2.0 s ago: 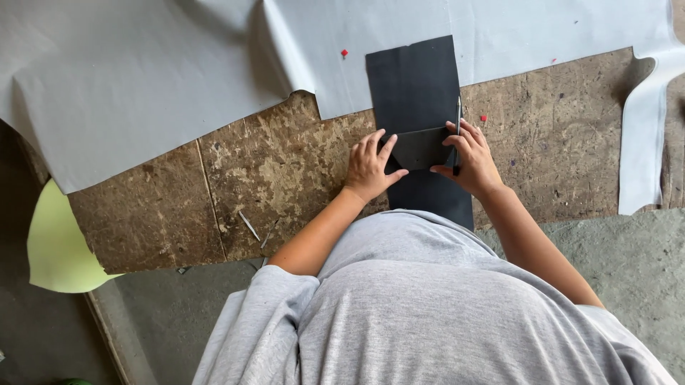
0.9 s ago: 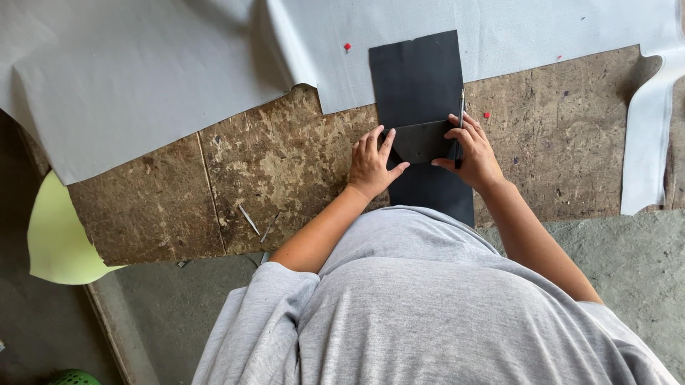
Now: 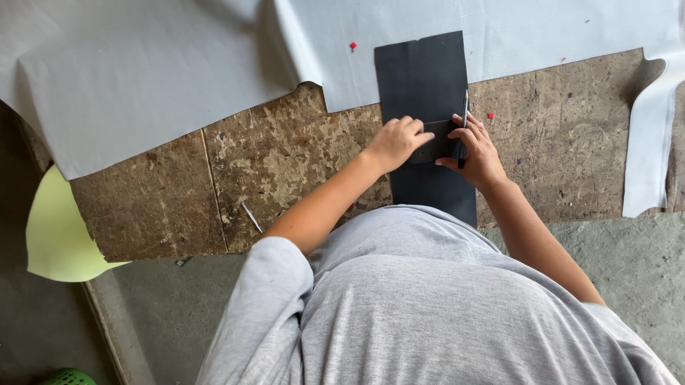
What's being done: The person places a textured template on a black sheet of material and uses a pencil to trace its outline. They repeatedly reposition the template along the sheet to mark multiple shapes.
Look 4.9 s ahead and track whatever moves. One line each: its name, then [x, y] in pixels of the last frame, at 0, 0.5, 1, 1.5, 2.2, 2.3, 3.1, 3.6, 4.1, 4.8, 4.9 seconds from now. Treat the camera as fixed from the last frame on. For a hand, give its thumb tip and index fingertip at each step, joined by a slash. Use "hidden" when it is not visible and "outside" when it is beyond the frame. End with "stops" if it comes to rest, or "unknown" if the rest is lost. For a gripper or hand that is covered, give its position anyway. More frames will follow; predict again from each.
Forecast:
textured trapezoid template: [432, 144] [434, 143] [450, 129] [432, 139] [433, 140] [432, 140] [453, 175] [424, 196] [430, 152] stops
silver and black pencil: [464, 127] [471, 153] [414, 149] [433, 169] [495, 136] [490, 132] [521, 158] [475, 192] [476, 153] stops
left hand: [423, 140]/[426, 139] [413, 141]/[440, 133] [440, 133]/[421, 135] [424, 137]/[415, 134] [428, 135]/[422, 134] [423, 134]/[425, 133] [418, 181]/[437, 166] [391, 204]/[395, 190] [396, 173]/[401, 167] stops
right hand: [435, 163]/[449, 135] [469, 156]/[465, 145] [406, 148]/[402, 144] [431, 170]/[425, 172] [494, 139]/[485, 135] [488, 133]/[480, 130] [493, 175]/[499, 164] [451, 223]/[460, 204] [458, 168]/[461, 164] stops

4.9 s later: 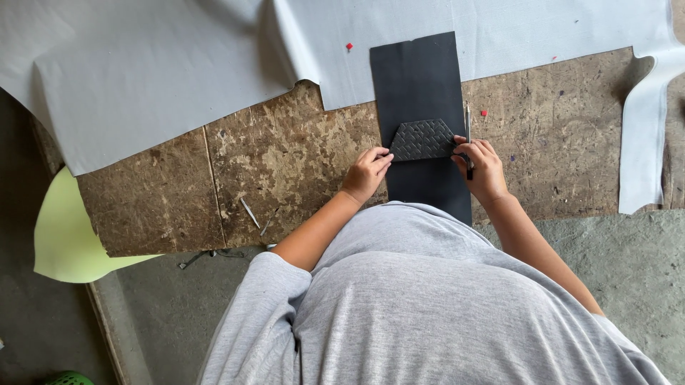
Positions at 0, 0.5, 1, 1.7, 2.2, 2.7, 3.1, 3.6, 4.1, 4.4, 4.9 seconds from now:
textured trapezoid template: [423, 140] [423, 141] [424, 140] [425, 140] [425, 139] [426, 139] [429, 136] [428, 131] [429, 130] [428, 130] [413, 130]
silver and black pencil: [469, 141] [469, 141] [468, 140] [470, 139] [470, 138] [470, 138] [471, 136] [501, 114] [484, 117] [472, 116] [443, 109]
left hand: [391, 162]/[395, 156] [391, 162]/[395, 156] [391, 161]/[395, 157] [391, 161]/[396, 158] [390, 162]/[395, 158] [390, 162]/[395, 158] [415, 159]/[420, 151] [431, 160]/[444, 145] [429, 158]/[445, 146] stops
right hand: [452, 155]/[455, 152] [452, 155]/[455, 151] [453, 155]/[455, 151] [454, 153]/[455, 149] [455, 153]/[456, 149] [454, 152]/[456, 148] [454, 151]/[456, 147] [496, 110]/[484, 105] [488, 103]/[466, 111] [470, 103]/[458, 112] [419, 112]/[419, 111]

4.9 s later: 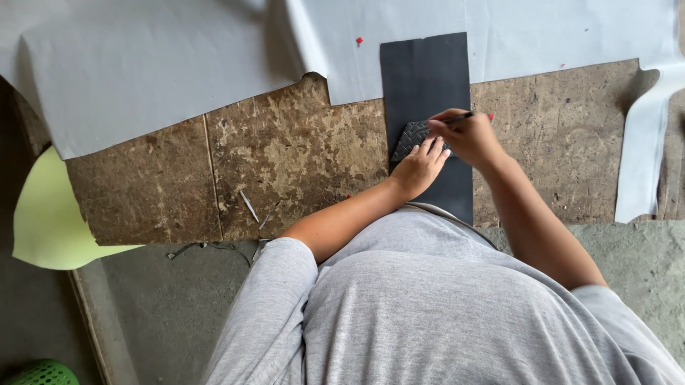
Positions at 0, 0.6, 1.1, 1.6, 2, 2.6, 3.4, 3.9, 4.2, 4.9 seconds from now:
textured trapezoid template: [420, 136] [421, 134] [441, 180] [431, 184] [432, 184] [433, 184] [433, 183] [436, 181] [439, 181] [451, 167]
silver and black pencil: [454, 119] [441, 98] [494, 165] [476, 178] [479, 176] [479, 176] [480, 172] [480, 172] [484, 170] [420, 191]
left hand: [432, 161]/[448, 150] [435, 157]/[444, 152] [421, 201]/[442, 178] [401, 188]/[404, 169] [404, 188]/[406, 171] [402, 185]/[405, 170] [401, 184]/[404, 170] [421, 169]/[425, 169] [435, 164]/[441, 172] [424, 168]/[456, 160]
right hand: [430, 121]/[430, 119] [425, 95]/[424, 95] [463, 178]/[472, 166] [440, 205]/[459, 180] [442, 204]/[461, 180] [442, 202]/[460, 179] [443, 203]/[462, 177] [444, 202]/[463, 176] [443, 199]/[464, 172] [407, 187]/[404, 186]

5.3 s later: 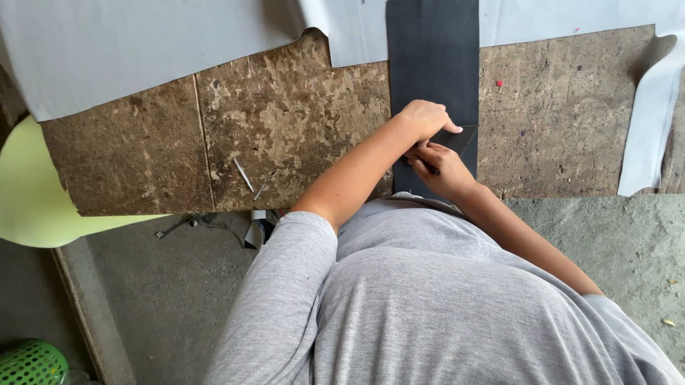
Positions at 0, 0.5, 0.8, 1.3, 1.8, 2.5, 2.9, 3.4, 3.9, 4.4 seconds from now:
textured trapezoid template: [453, 141] [441, 149] [445, 149] [444, 149] [446, 148] [448, 166] [490, 129] [436, 137] [432, 140] [425, 119]
silver and black pencil: [426, 165] [443, 180] [472, 178] [508, 150] [475, 187] [477, 159] [534, 138] [495, 119] [480, 147] [472, 122]
long black sheet of material: [433, 92] [433, 92] [433, 92] [433, 92] [433, 92] [433, 98] [434, 81] [423, 65] stops
left hand: [423, 146]/[462, 132] [419, 146]/[462, 129] [423, 145]/[462, 130] [420, 145]/[460, 130] [423, 148]/[462, 131] [407, 22]/outside outside [388, 88]/[391, 84] [396, 156]/[397, 144] [388, 141]/[391, 134]
right hand: [412, 158]/[409, 159] [439, 178]/[427, 177] [467, 176]/[455, 174] [508, 148]/[494, 142] [469, 184]/[460, 183] [452, 190]/[467, 170] [501, 146]/[526, 140] [462, 136]/[487, 121] [452, 162]/[468, 152] [450, 137]/[462, 127]

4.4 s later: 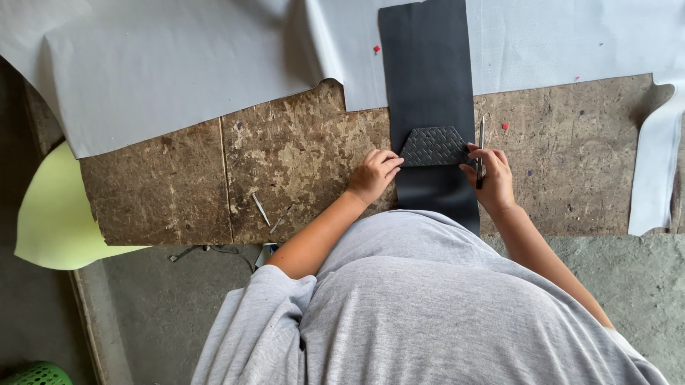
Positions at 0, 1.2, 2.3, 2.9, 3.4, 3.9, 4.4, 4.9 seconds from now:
left hand: [399, 168]/[402, 161] [399, 164]/[402, 159] [437, 167]/[439, 162] [451, 162]/[450, 156] [449, 161]/[448, 158] [439, 138]/[444, 149] [423, 151]/[436, 142] [396, 167]/[402, 155]

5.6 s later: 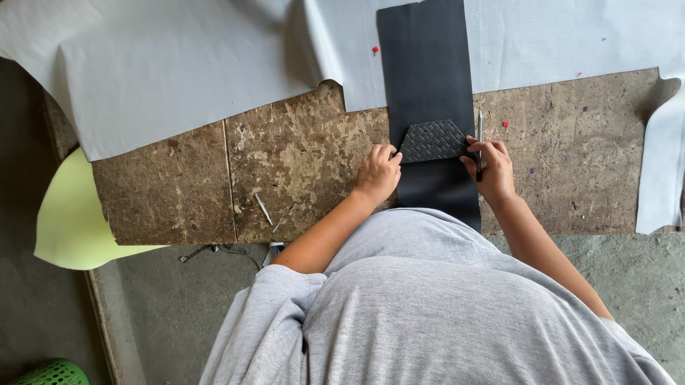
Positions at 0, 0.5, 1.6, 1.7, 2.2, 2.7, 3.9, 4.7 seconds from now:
textured trapezoid template: [435, 141] [435, 136] [443, 139] [443, 139] [439, 135] [436, 132] [441, 137] [434, 178]
silver and black pencil: [479, 144] [481, 144] [483, 144] [484, 144] [493, 134] [478, 121] [458, 80] [476, 162]
left hand: [398, 167]/[401, 156] [450, 153]/[457, 140] [439, 141]/[451, 142] [438, 137]/[451, 140] [449, 154]/[458, 141] [443, 153]/[456, 139] [440, 142]/[445, 119] [415, 190]/[405, 163]
right hand: [461, 156]/[469, 149] [462, 157]/[470, 148] [464, 154]/[472, 150] [465, 154]/[472, 150] [491, 131]/[482, 120] [475, 114]/[465, 115] [448, 78]/[442, 74] [444, 197]/[465, 167]

